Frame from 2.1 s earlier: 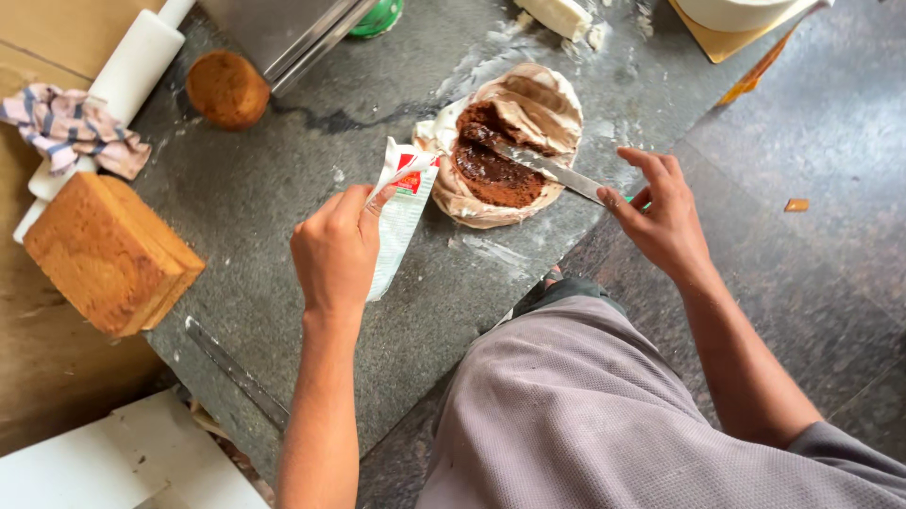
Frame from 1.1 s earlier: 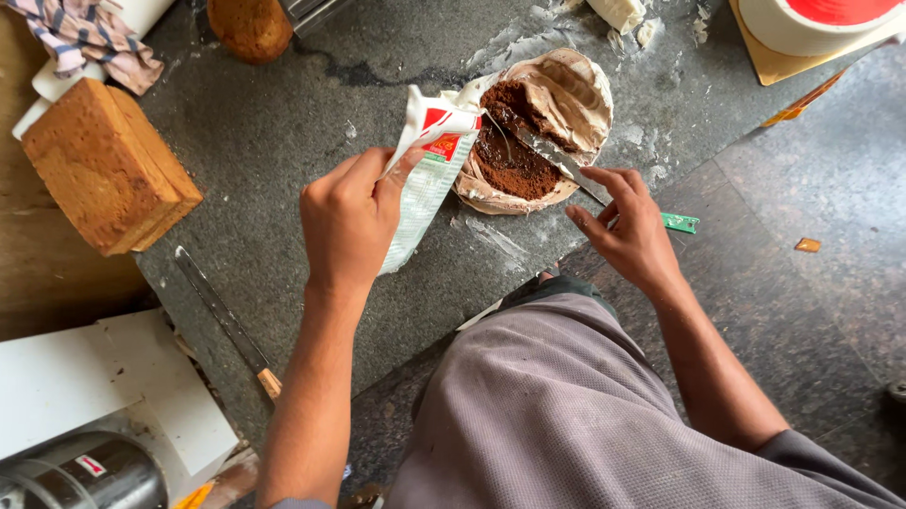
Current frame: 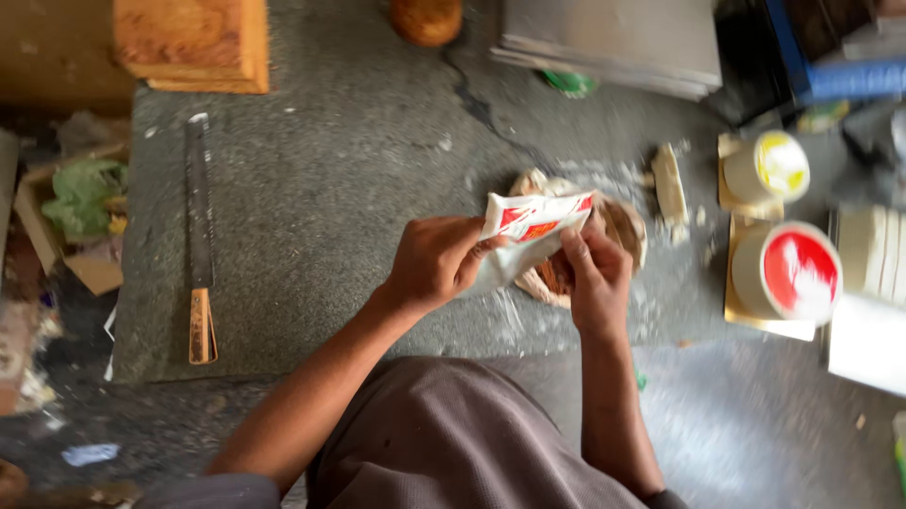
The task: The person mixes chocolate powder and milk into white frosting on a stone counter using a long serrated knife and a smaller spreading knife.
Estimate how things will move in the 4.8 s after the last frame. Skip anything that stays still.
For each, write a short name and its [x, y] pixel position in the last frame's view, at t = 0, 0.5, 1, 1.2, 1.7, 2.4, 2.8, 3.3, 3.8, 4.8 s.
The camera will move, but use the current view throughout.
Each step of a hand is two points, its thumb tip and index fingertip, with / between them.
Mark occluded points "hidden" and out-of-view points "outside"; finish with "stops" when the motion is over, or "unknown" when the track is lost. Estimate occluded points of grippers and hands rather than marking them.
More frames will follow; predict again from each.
white and red milk pouch: [529, 235] [403, 74] outside outside outside outside outside hidden hidden hidden
green-handled spreading knife: [637, 378] [637, 378] [637, 378] [637, 378] [637, 378] [585, 310] [586, 300] [558, 303] [575, 305] [643, 304]
left hand: [501, 240]/[490, 235] [345, 229]/[315, 214] [348, 231]/[324, 223] [351, 229]/[326, 222] [364, 207]/[336, 197] [363, 219]/[344, 202] [362, 246]/[340, 234] [360, 250]/[337, 245] [367, 251]/[345, 245] [376, 270]/[359, 261]
right hand: [567, 231]/[554, 232] [440, 66]/[440, 83] outside [360, 59]/[369, 17] [659, 253]/[665, 236] [630, 341]/[633, 292] [639, 345]/[634, 293] [603, 306]/[605, 294] [600, 317]/[603, 307] [615, 328]/[618, 319]

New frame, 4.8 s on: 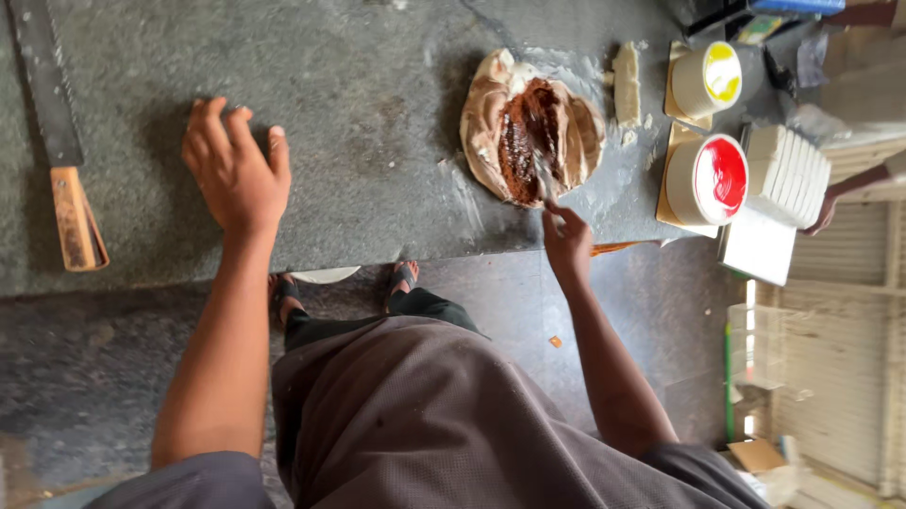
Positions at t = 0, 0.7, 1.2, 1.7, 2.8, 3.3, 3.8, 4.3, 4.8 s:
green-handled spreading knife: [549, 195] [582, 180] [557, 178] [545, 185] [539, 178] [536, 171] [563, 167] [569, 164] [559, 166]
left hand: [273, 132]/[245, 117] [261, 121]/[231, 100] [264, 124]/[235, 104] [265, 126]/[234, 105] [256, 133]/[227, 109] [256, 136]/[228, 113] [257, 121]/[227, 97] [253, 102]/[219, 74] [244, 86]/[205, 54]
right hand: [545, 211]/[547, 202] [566, 193]/[569, 183] [548, 193]/[551, 185] [536, 202]/[540, 192] [535, 194]/[537, 189] [532, 188]/[534, 185] [561, 180]/[557, 173] [555, 183]/[555, 175] [544, 187]/[539, 175]

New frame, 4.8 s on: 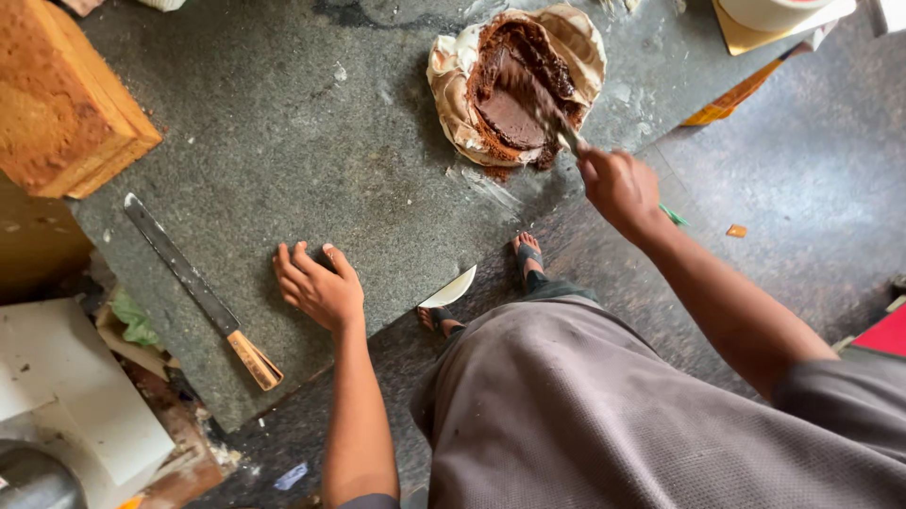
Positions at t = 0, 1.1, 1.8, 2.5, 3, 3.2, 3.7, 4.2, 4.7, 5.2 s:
green-handled spreading knife: [575, 141] [596, 137] [524, 164] [573, 149] [545, 144] [589, 148] [586, 142] [641, 92] [550, 147] [562, 156]
right hand: [577, 165]/[569, 155] [605, 156]/[600, 150] [535, 183]/[530, 180] [574, 153]/[567, 153] [563, 151]/[558, 149] [617, 175]/[609, 164] [590, 163]/[582, 153] [636, 120]/[632, 116] [552, 155]/[549, 155] [563, 172]/[565, 155]

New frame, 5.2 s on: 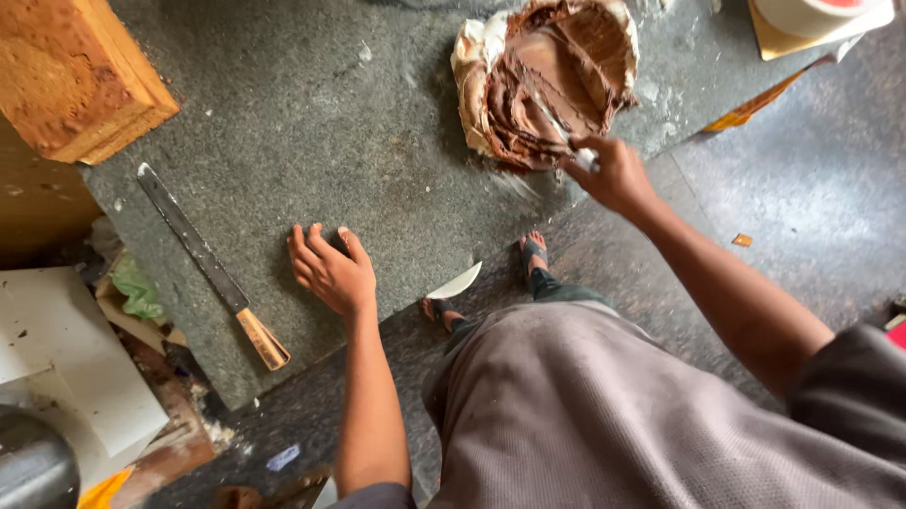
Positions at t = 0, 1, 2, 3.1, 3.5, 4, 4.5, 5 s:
green-handled spreading knife: [573, 146] [552, 147] [574, 153] [641, 101] [597, 103] [601, 131] [627, 100] [666, 102]
left hand: [338, 228]/[313, 224] [346, 222]/[322, 218] [372, 229]/[349, 225] [344, 218]/[317, 214] [334, 217]/[306, 213] [330, 213]/[302, 209] [327, 215]/[298, 210] [324, 217]/[295, 212]
right hand: [572, 162]/[575, 145] [551, 166]/[555, 139] [576, 170]/[575, 159] [679, 108]/[667, 110] [617, 123]/[613, 118] [608, 150]/[593, 134] [616, 125]/[604, 114] [682, 119]/[664, 81]

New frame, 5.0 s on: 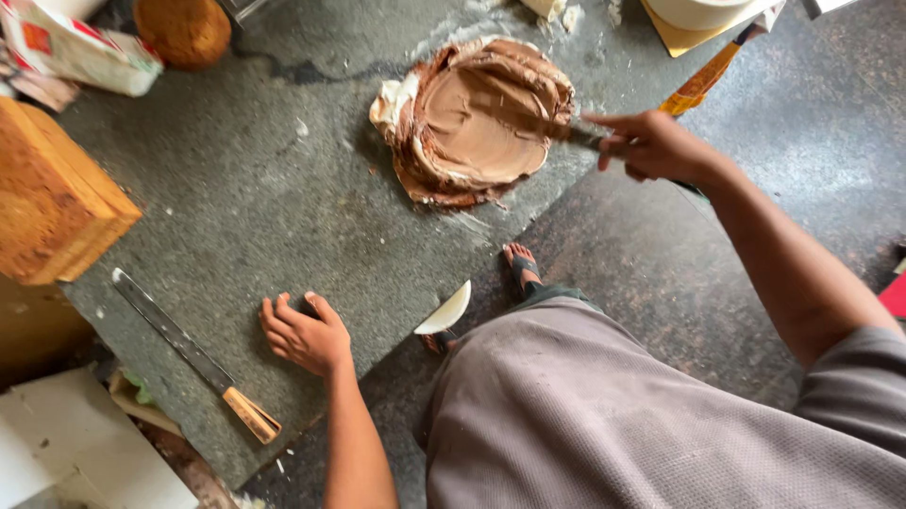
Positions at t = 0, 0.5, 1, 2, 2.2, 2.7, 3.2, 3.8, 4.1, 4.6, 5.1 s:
green-handled spreading knife: [587, 139] [554, 212] [484, 180] [548, 125] [535, 178] [598, 92] [554, 87] [558, 145] [553, 179] [616, 145] [557, 145]
left hand: [309, 295]/[282, 296] [315, 301]/[290, 303] [311, 292]/[287, 293] [325, 296]/[300, 298] [324, 297]/[299, 301] [330, 301]/[310, 303] [336, 313]/[315, 311] [323, 302]/[300, 302] [327, 301]/[305, 302] [325, 305]/[302, 305] [320, 312]/[298, 307]
right hand: [604, 150]/[581, 122] [568, 237]/[564, 218] [493, 194]/[483, 172] [568, 150]/[558, 127] [555, 191]/[540, 173] [611, 110]/[605, 90] [574, 88]/[553, 87] [557, 161]/[555, 152] [566, 192]/[563, 186] [621, 155]/[620, 155] [561, 156]/[569, 155]

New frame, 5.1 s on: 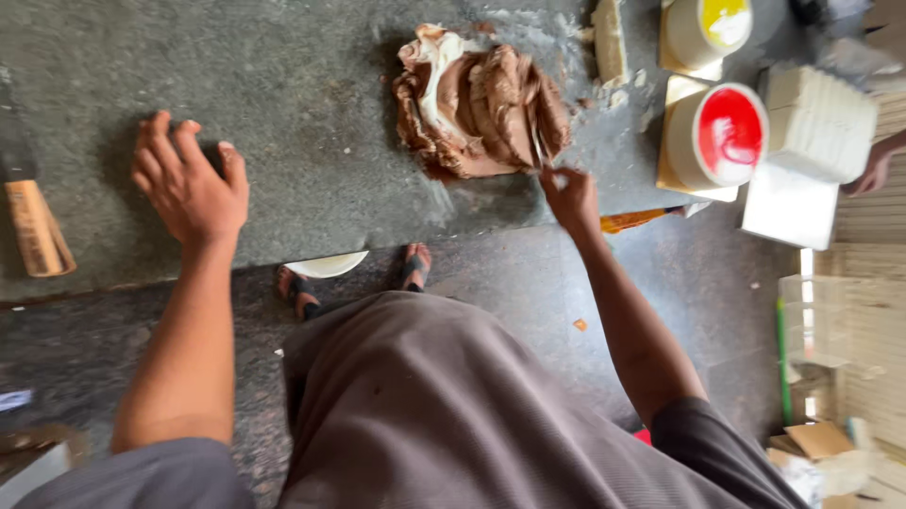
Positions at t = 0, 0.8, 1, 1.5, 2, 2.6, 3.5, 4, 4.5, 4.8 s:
green-handled spreading knife: [544, 163] [517, 160] [514, 167] [455, 186] [547, 142] [452, 118] [557, 135] [583, 172] [450, 182] [426, 200]
left hand: [216, 156]/[192, 133] [221, 143]/[193, 126] [221, 139]/[193, 122] [221, 142]/[193, 122] [203, 108]/[165, 85] [201, 109]/[164, 85] [197, 107]/[157, 81] [200, 121]/[159, 99] [197, 115]/[158, 93] [195, 109]/[156, 88]
right hand: [541, 174]/[546, 178] [515, 169]/[521, 164] [514, 193]/[513, 171] [466, 221]/[471, 195] [553, 176]/[540, 146] [454, 133]/[459, 107] [554, 176]/[550, 137] [584, 198]/[585, 180] [454, 216]/[466, 193] [435, 229]/[441, 197]

